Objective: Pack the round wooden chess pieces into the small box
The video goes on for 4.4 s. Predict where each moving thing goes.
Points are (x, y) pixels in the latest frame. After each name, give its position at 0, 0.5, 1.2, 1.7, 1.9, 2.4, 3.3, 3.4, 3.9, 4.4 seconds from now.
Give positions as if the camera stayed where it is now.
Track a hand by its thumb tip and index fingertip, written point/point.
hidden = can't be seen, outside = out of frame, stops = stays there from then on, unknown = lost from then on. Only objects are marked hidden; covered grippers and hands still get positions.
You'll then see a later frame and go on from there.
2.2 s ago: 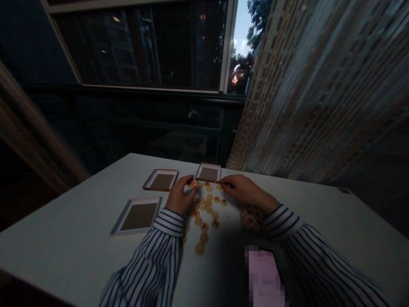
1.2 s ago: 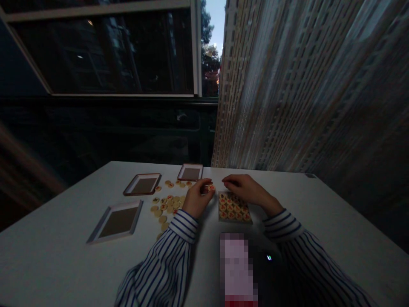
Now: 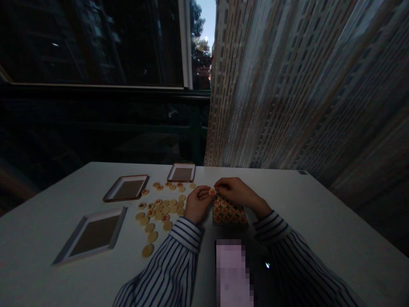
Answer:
left hand: (216, 195)/(211, 190) (213, 192)/(210, 190) (209, 190)/(209, 187) (208, 190)/(209, 188) (209, 191)/(209, 188) (207, 192)/(208, 190) (210, 199)/(212, 196) stops
right hand: (218, 189)/(214, 189) (215, 191)/(211, 190) (215, 193)/(209, 190) (213, 195)/(209, 188) (213, 195)/(209, 189) (217, 194)/(215, 189) (220, 197)/(218, 193) stops

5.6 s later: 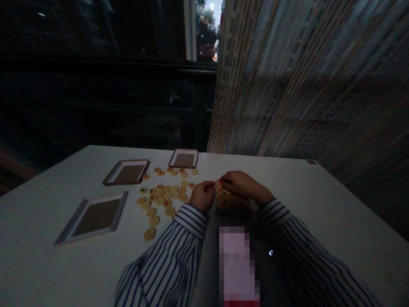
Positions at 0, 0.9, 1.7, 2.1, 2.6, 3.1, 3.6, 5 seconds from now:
left hand: (213, 188)/(216, 184) (213, 188)/(216, 184) (213, 188)/(216, 184) (214, 188)/(216, 185) (216, 190)/(218, 186) (216, 190)/(219, 186) (216, 190)/(218, 186) (198, 185)/(199, 179)
right hand: (223, 184)/(220, 183) (223, 184)/(219, 183) (228, 178)/(225, 177) (234, 173)/(230, 170) (252, 191)/(248, 185) (249, 194)/(241, 188) (250, 195)/(241, 188) (256, 189)/(251, 186)

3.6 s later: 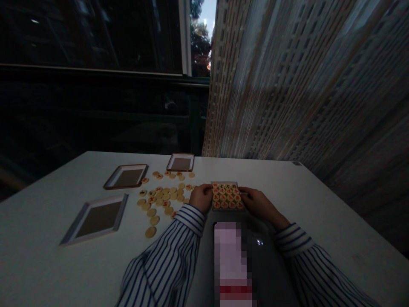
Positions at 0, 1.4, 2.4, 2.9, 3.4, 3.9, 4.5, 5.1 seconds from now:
left hand: (211, 191)/(213, 187) (194, 186)/(195, 180) (149, 182)/(153, 177) (147, 188)/(153, 180) stops
right hand: (242, 194)/(234, 188) (246, 188)/(242, 186) (208, 188)/(205, 187) (174, 187)/(175, 187) (158, 189)/(161, 189) (158, 188)/(159, 189) (160, 189)/(163, 189) (157, 185)/(161, 183)

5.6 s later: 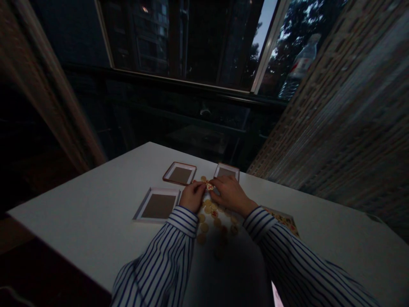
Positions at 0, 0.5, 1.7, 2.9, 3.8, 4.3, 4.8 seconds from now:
round wooden chess piece with dark character: (210, 187) (213, 189) (221, 188) (267, 202) (275, 209) stops
left hand: (206, 184)/(207, 185) (213, 187)/(211, 186) (223, 187)/(220, 185) (266, 199)/(260, 195) (277, 211)/(270, 204) (275, 213)/(267, 206) (273, 212)/(267, 207)
right hand: (212, 191)/(210, 184) (216, 195)/(213, 185) (244, 205)/(240, 195) (275, 210)/(267, 199) (283, 215)/(275, 208) (280, 213)/(271, 205) (280, 211)/(271, 206)

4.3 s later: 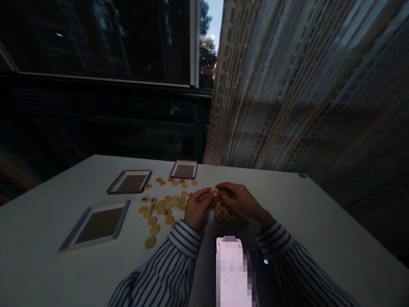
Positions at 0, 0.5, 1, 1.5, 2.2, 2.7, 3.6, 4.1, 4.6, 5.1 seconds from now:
round wooden chess piece with dark character: (215, 192) (216, 193) (215, 194) (216, 194) (217, 193) (227, 188) (227, 192) (227, 194) stops
left hand: (216, 195)/(212, 190) (214, 194)/(213, 191) (214, 194)/(213, 191) (214, 194)/(213, 192) (215, 195)/(213, 193) (214, 200)/(214, 197) (216, 204)/(216, 201) stops
right hand: (220, 193)/(214, 188) (221, 192)/(214, 190) (220, 193)/(214, 191) (218, 199)/(213, 190) (220, 198)/(215, 190) (229, 193)/(224, 184) (229, 195)/(226, 189) (229, 196)/(226, 192) stops

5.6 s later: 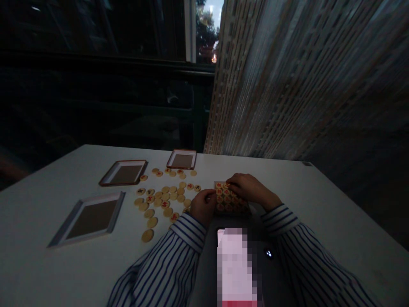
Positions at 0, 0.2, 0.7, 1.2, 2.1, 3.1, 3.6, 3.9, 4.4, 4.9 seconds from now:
right hand: (230, 186)/(226, 184) (229, 186)/(226, 185) (229, 186)/(225, 184) (229, 186)/(225, 185) (234, 181)/(230, 179) (242, 184)/(237, 185) (242, 184)/(237, 185) (242, 184)/(237, 185) (241, 178)/(238, 177) (240, 173)/(236, 169)

